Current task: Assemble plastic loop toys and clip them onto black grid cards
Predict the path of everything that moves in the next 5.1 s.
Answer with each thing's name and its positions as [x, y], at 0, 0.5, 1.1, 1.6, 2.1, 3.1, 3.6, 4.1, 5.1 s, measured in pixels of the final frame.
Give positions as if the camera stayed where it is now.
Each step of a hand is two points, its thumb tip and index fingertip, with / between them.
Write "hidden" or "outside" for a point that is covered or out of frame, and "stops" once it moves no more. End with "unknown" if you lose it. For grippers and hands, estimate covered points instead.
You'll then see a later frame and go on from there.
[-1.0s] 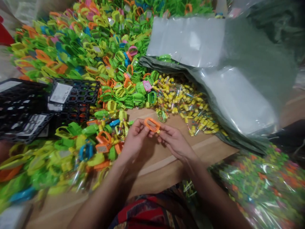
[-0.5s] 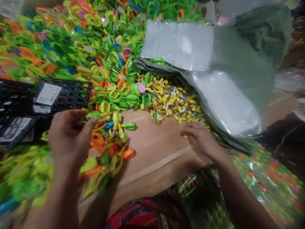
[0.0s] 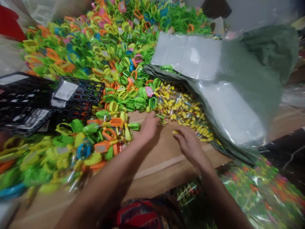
green plastic loop toy: [161, 118] [159, 125] [155, 127] [141, 127] [133, 128] stops
small yellow-capped tube: [175, 133] [166, 132] [160, 134] [145, 133] hidden hidden hidden hidden hidden
green plastic loop toy: hidden hidden hidden hidden [135, 104] [147, 123] [145, 124] [138, 127] hidden
small yellow-capped tube: hidden hidden hidden hidden hidden [154, 128] [150, 132] [144, 136] hidden
left hand: [159, 123]/[162, 125] [163, 129]/[160, 129] [157, 130]/[155, 132] [142, 131]/[138, 131] [131, 103]/[134, 99] [146, 128]/[152, 126] [142, 130]/[150, 130] [133, 132]/[143, 131] [91, 133]/[98, 128]
right hand: [176, 134]/[173, 133] [167, 133]/[162, 134] [162, 136]/[158, 134] [150, 133]/[146, 134] [153, 124]/[155, 126] [155, 128]/[152, 129] [151, 134]/[148, 134] [145, 134]/[142, 136] [122, 96]/[126, 99]

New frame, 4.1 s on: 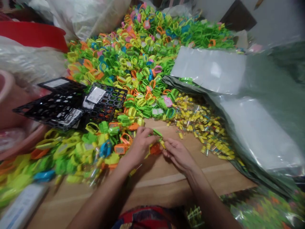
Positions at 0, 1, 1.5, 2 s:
left hand: [152, 139]/[161, 139] [119, 135]/[125, 131] [145, 125]/[146, 129] unknown
right hand: [164, 142]/[159, 144] [143, 103]/[146, 106] [156, 125]/[156, 128] [164, 130]/[161, 133]

